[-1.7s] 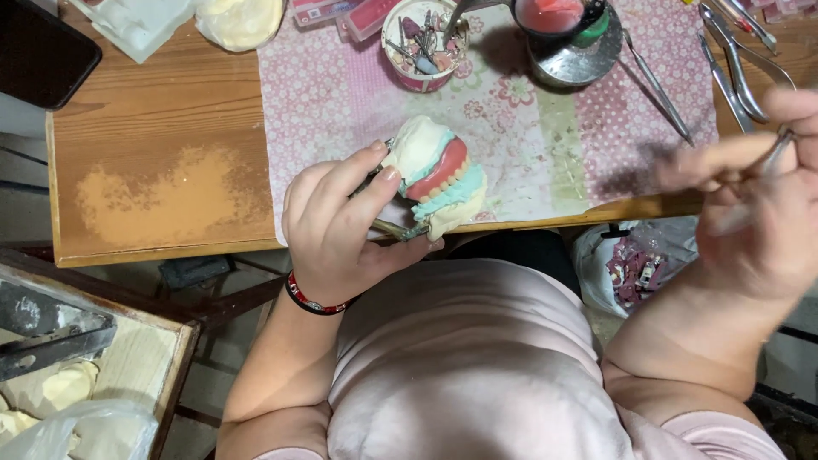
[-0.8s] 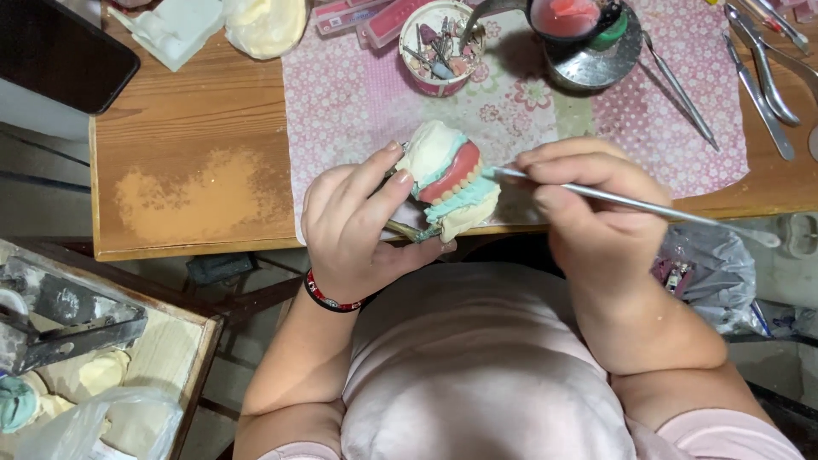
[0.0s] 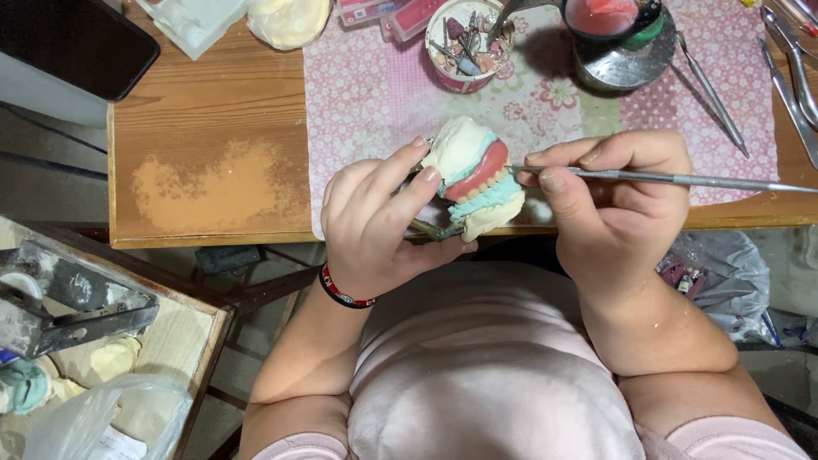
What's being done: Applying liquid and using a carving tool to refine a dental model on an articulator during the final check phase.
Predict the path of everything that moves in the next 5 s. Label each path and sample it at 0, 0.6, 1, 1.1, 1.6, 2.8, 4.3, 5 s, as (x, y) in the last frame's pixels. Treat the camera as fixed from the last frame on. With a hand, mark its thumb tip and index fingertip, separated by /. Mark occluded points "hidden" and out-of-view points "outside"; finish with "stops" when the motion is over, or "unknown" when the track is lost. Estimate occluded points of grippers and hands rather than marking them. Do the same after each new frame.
thin metal carving tool: (662, 179) (662, 187) (658, 190) (660, 188) (665, 180) (680, 149) (666, 189) (640, 253)
right hand: (551, 169)/(601, 167) (549, 177)/(596, 174) (542, 181)/(585, 176) (543, 179)/(585, 174) (545, 175)/(589, 170) (558, 161)/(602, 151) (556, 181)/(602, 178) (520, 207)/(563, 213)

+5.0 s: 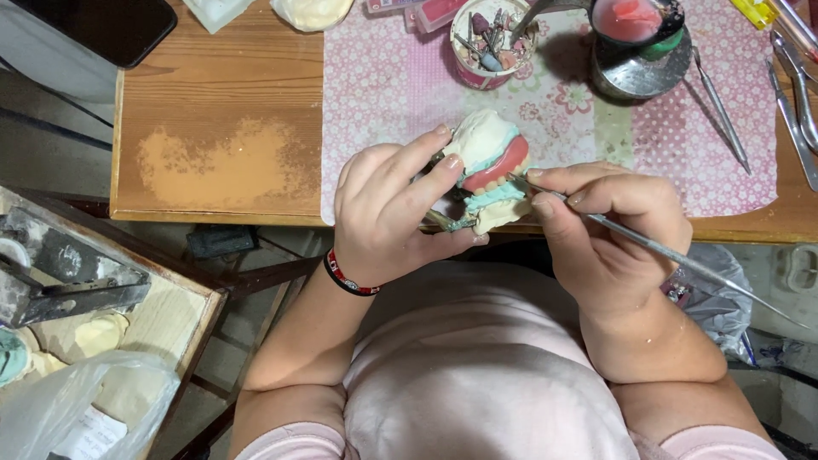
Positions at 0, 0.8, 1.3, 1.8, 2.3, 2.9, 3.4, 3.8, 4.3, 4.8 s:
thin metal carving tool: (658, 249) (665, 248) (669, 222) (665, 225) (643, 261) (641, 265) (630, 271) (632, 270) (644, 255) (624, 253)
right hand: (539, 199)/(583, 207) (541, 196)/(582, 206) (555, 188)/(601, 189) (552, 198)/(596, 198) (527, 203)/(572, 218) (525, 204)/(566, 223) (528, 211)/(568, 226) (529, 207)/(566, 225) (536, 205)/(578, 218) (525, 207)/(564, 223)

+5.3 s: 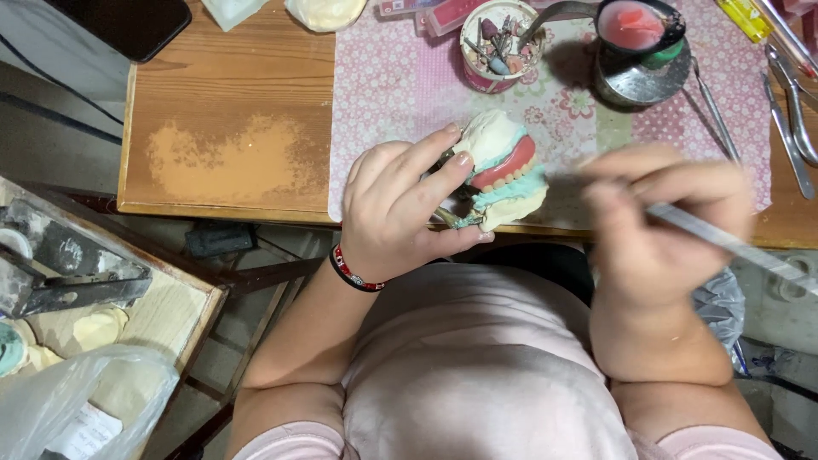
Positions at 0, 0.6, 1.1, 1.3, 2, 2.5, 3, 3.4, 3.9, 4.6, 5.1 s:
dental model on brass articulator: (501, 169) (504, 170) (504, 170) (503, 174) (483, 184) (453, 186) (451, 188) (453, 188) (458, 185) (458, 177) (514, 194)
thin metal carving tool: (697, 227) outside (659, 79) (645, 115) (594, 248) (576, 296) (570, 292) (573, 285) outside (750, 95) (750, 95)
left hand: (487, 235)/(462, 165) (498, 234)/(468, 163) (496, 232)/(468, 162) (495, 233)/(463, 162) (449, 225)/(452, 133) (457, 194)/(417, 146) (459, 189)/(415, 152) (461, 194)/(422, 151) (477, 224)/(424, 143) (464, 220)/(420, 129) (508, 228)/(494, 145)
right hand: (601, 174)/(655, 186) outside outside outside (532, 208)/(557, 209) (511, 251)/(560, 259) (511, 244)/(554, 257) (513, 242)/(558, 255) outside/(724, 177) outside (790, 198)/outside

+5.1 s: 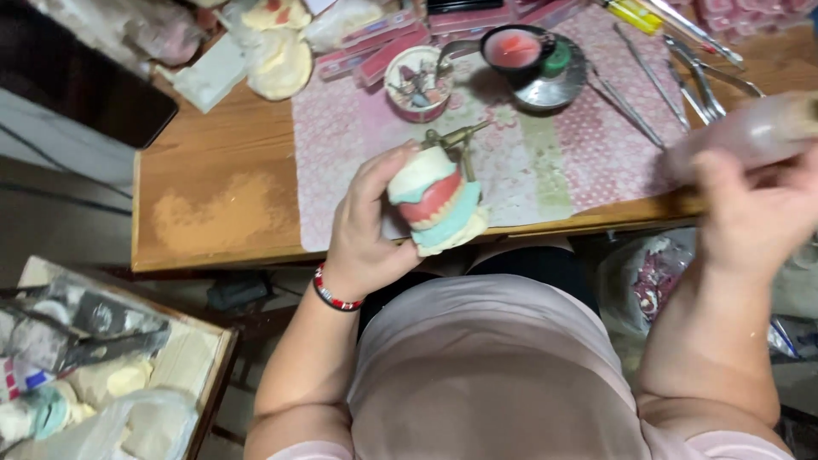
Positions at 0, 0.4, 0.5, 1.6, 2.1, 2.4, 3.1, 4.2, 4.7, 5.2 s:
dental model on brass articulator: (437, 195) (439, 202) (437, 203) (435, 215) (434, 215) (439, 221) (446, 192) (440, 193) stops
metal wax spatula with pointed end: (629, 109) (629, 109) (629, 109) (629, 109) (629, 109) (629, 109) (629, 109) outside outside outside
plastic alcohol torch bottle: (748, 138) (516, 217) (516, 218) (508, 237) (550, 217) (718, 145) outside stops
left hand: (444, 227)/(405, 158) (423, 219)/(414, 163) (421, 221)/(412, 165) (435, 250)/(421, 167) (436, 242)/(422, 169) (438, 246)/(425, 172) (451, 231)/(425, 152) (445, 239)/(419, 153) stops
right hand: (701, 159)/(760, 113) (504, 266)/(521, 178) (502, 267)/(517, 183) (505, 286)/(494, 200) (543, 266)/(542, 179) (714, 164)/(726, 130) (703, 126)/(714, 127) outside outside outside

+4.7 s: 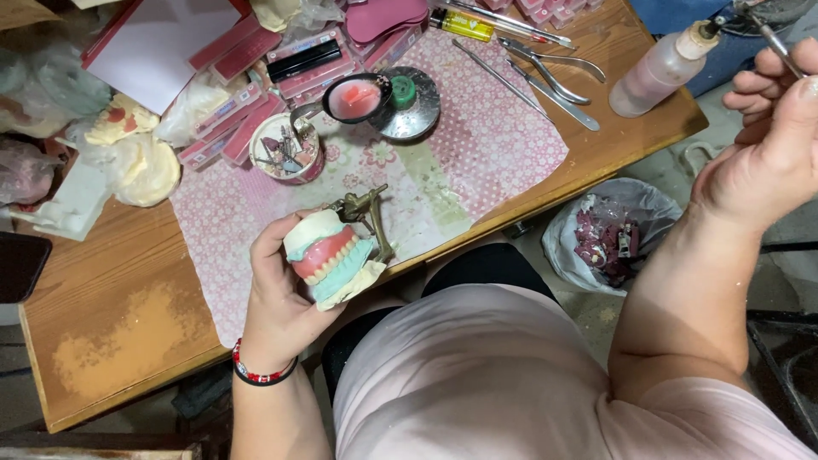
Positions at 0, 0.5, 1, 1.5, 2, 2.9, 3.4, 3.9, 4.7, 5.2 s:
metal wax spatula with pointed end: (781, 49) (767, 45) (584, 132) (378, 230) (383, 227) (395, 225) (396, 228) (446, 188) (503, 142) (503, 142)
plastic alcohol torch bottle: (660, 72) (660, 72) (660, 72) (660, 72) (660, 72) (660, 72) (660, 72) (660, 72) (606, 97) (416, 235)
left hand: (356, 292)/(297, 223) (356, 291)/(300, 223) (360, 289)/(306, 220) (360, 277)/(308, 215) (356, 276)/(308, 215) (358, 278)/(308, 216) (355, 282)/(307, 218) (363, 289)/(306, 222) (340, 277)/(282, 227) (332, 270)/(282, 225)
right hand: (810, 90)/(799, 51) (800, 90)/(787, 53) (700, 123)/(681, 92) (402, 220)/(396, 214) (405, 218)/(401, 211) (414, 219)/(409, 211) (415, 214)/(409, 209) (528, 136)/(512, 120) (584, 115)/(603, 96) (412, 284)/(389, 210)

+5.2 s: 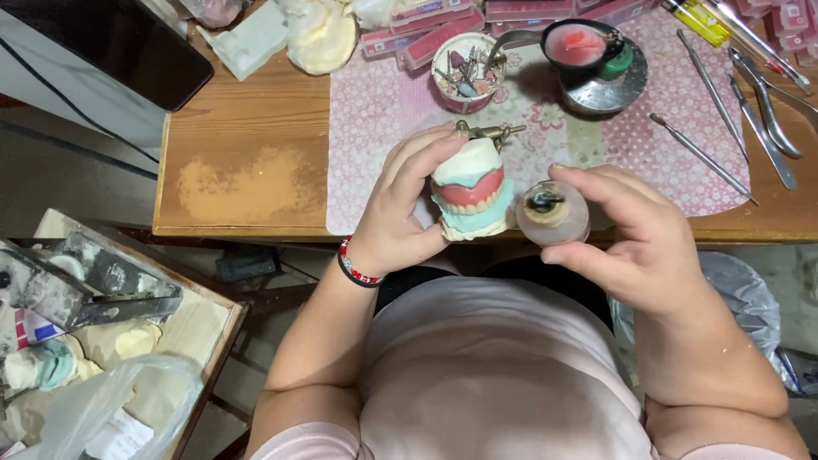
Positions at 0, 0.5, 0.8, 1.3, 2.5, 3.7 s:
dental model on brass articulator: (470, 187) (471, 189) (471, 192) (465, 196) (237, 198) (0, 457)
left hand: (470, 208)/(459, 143) (471, 216)/(456, 150) (471, 219)/(452, 153) (474, 234)/(441, 153) (296, 226)/(172, 184) (79, 428)/outside
right hand: (545, 257)/(560, 176) (546, 262)/(556, 181) (549, 261)/(561, 181) (557, 248)/(569, 171) (730, 196)/(732, 184) (231, 379)/(207, 360)

